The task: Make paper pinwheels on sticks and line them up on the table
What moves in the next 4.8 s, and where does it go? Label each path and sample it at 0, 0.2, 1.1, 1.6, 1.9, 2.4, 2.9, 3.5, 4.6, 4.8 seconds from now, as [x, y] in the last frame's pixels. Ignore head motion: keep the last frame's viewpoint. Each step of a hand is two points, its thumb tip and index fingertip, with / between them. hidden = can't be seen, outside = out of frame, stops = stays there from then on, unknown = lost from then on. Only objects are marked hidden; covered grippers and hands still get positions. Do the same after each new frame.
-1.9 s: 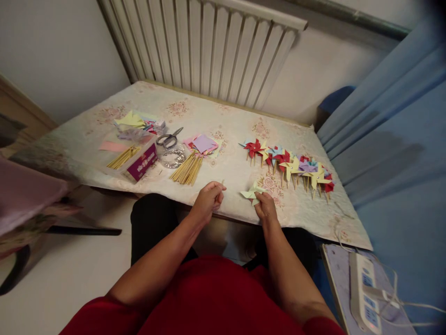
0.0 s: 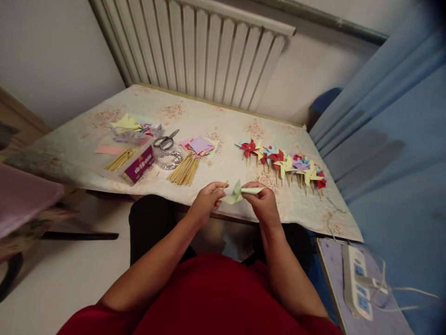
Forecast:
wooden stick: [226, 184] [229, 186] [233, 190] [234, 190] [234, 191] [234, 191] hidden hidden hidden hidden
left hand: [226, 191]/[228, 188] [228, 195]/[227, 194] [230, 197]/[229, 197] [230, 197]/[230, 197] [229, 196]/[229, 197] [229, 197]/[230, 197] [230, 198]/[230, 199] [228, 206]/[228, 201] [229, 210]/[227, 209] [230, 210]/[227, 210]
right hand: [242, 194]/[244, 191] [237, 196]/[236, 198] [237, 196]/[234, 199] [238, 197]/[235, 199] [239, 197]/[235, 200] [239, 197]/[235, 199] [236, 196]/[237, 198] [234, 196]/[237, 192] [239, 194]/[242, 194] [239, 193]/[242, 195]

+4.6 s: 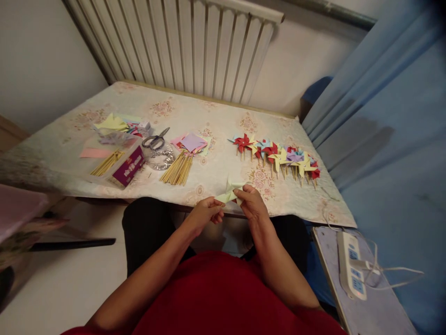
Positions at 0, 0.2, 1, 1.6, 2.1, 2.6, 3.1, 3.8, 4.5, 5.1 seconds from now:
pale green paper pinwheel: [229, 194] [230, 194] [222, 181] [221, 180] [222, 181] [223, 182] [223, 182] [222, 181] [224, 177] [236, 176]
wooden stick: hidden hidden [216, 200] [218, 198] [219, 199] [220, 200] [219, 202] [218, 202] [222, 198] [230, 195]
left hand: [224, 207]/[222, 207] [226, 208]/[223, 208] [221, 205]/[218, 204] [220, 204]/[218, 206] [222, 206]/[219, 208] [223, 207]/[220, 208] [222, 207]/[220, 208] [222, 206]/[220, 208] [226, 203]/[223, 199] [231, 201]/[230, 196]
right hand: [234, 191]/[237, 190] [234, 190]/[237, 191] [236, 189]/[234, 192] [225, 202]/[220, 197] [224, 203]/[218, 194] [225, 203]/[220, 193] [228, 201]/[224, 192] [229, 201]/[225, 191] [227, 202]/[225, 206] [229, 200]/[227, 202]

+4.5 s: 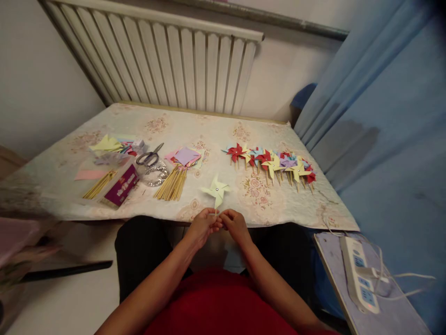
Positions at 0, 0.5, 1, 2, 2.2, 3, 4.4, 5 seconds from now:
pale green paper pinwheel: [217, 190] [230, 187] [235, 187] [242, 182] [242, 182] [240, 183] [245, 180] [245, 180]
wooden stick: [216, 211] [225, 207] [229, 203] [240, 196] [240, 197] [241, 198] [244, 195] [243, 195]
left hand: [221, 217]/[218, 213] [226, 214]/[225, 208] [228, 213]/[228, 207] [202, 194]/[204, 194] stops

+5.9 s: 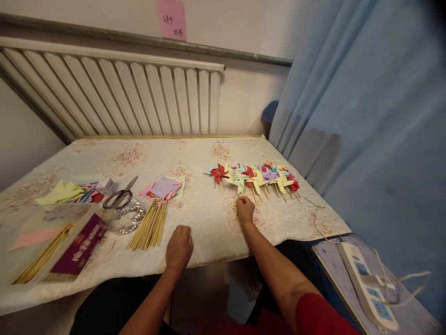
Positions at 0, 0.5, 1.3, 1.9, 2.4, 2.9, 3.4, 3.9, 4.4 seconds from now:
pale green paper pinwheel: [237, 179] [230, 174] [226, 173] [226, 173] [227, 176] stops
wooden stick: [238, 195] [231, 187] stops
right hand: [240, 201]/[237, 199] [235, 193]/[232, 192] [232, 191]/[230, 190] [232, 191]/[230, 191] [232, 191]/[230, 191] [233, 200]/[230, 198] [223, 215]/[220, 215] [216, 218]/[214, 218] [215, 219]/[214, 218]

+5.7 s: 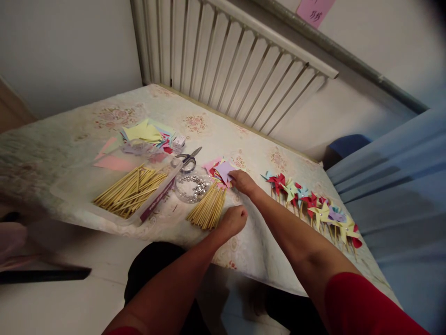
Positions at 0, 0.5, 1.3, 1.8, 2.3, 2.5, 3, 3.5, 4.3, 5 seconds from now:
purple paper square: [226, 170] [225, 167] [226, 171] [226, 171] [227, 170] [228, 169] [234, 165] [253, 164] [250, 192] [247, 195]
left hand: [244, 214]/[246, 218] [243, 214]/[246, 218] [243, 214]/[247, 219] [244, 215]/[247, 219] [244, 215]/[246, 219] [243, 214]/[246, 219] [243, 214]/[246, 218] [245, 211]/[246, 214] [245, 196]/[244, 191] [249, 197]/[247, 190]
right hand: [232, 181]/[229, 180] [235, 171]/[232, 175] [233, 183]/[231, 176] [235, 183]/[230, 176] [234, 178]/[230, 175] [234, 176]/[230, 175] [241, 169]/[237, 169] [257, 169]/[252, 168] [258, 199]/[258, 202] [251, 201]/[252, 202]

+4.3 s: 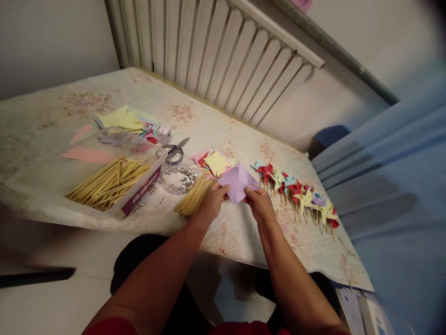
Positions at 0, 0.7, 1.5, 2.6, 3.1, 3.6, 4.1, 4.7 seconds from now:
purple paper square: [238, 181] [235, 185] [241, 193] [256, 186] [253, 186] stops
left hand: [232, 185]/[232, 181] [236, 186]/[235, 179] [241, 194]/[241, 191] [239, 191]/[236, 195] [238, 199]/[238, 203] [237, 199]/[239, 201] [242, 199]/[239, 204] [243, 200]/[236, 203]
right hand: [245, 188]/[246, 191] [239, 190]/[239, 191] [244, 193]/[243, 191] [256, 186]/[258, 186] [253, 187]/[255, 188] stops

